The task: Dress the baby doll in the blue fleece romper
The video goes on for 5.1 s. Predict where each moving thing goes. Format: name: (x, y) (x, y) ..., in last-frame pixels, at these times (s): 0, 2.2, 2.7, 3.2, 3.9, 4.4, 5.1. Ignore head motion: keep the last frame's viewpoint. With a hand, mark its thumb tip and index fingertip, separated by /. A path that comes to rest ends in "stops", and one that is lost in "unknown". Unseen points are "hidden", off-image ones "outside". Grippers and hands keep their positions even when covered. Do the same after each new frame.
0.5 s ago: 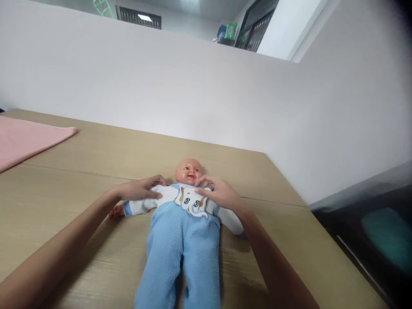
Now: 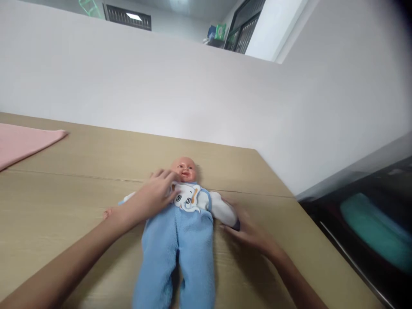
left hand: (181, 190)/(180, 185) (206, 193)/(205, 192) (197, 187)/(202, 184) (193, 188)/(200, 184) (193, 194)/(194, 187) (153, 210)/(152, 213) (144, 271)/(143, 240)

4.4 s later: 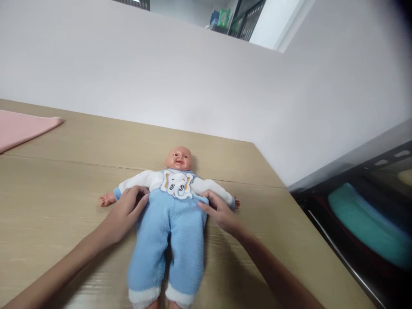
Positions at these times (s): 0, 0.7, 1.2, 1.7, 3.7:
baby doll in blue and white romper: (172, 206) (172, 205) (174, 206) (173, 208) (153, 185)
left hand: (149, 194)/(149, 198) (140, 248)/(140, 221) outside/(137, 283) (130, 288)/(124, 258) (143, 147)/(152, 151)
right hand: (197, 202)/(199, 204) (186, 288)/(196, 247) outside/(189, 284) (227, 293)/(233, 252) (167, 180)/(172, 192)

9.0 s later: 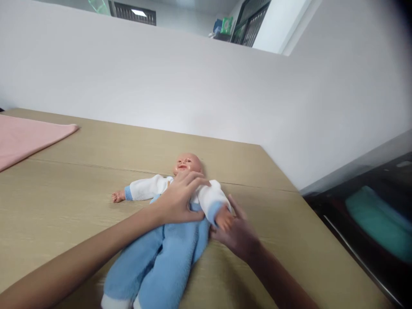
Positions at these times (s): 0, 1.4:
left hand: (205, 210)/(209, 186) (157, 190)/(155, 189)
right hand: (223, 193)/(210, 201) (213, 208)/(210, 217)

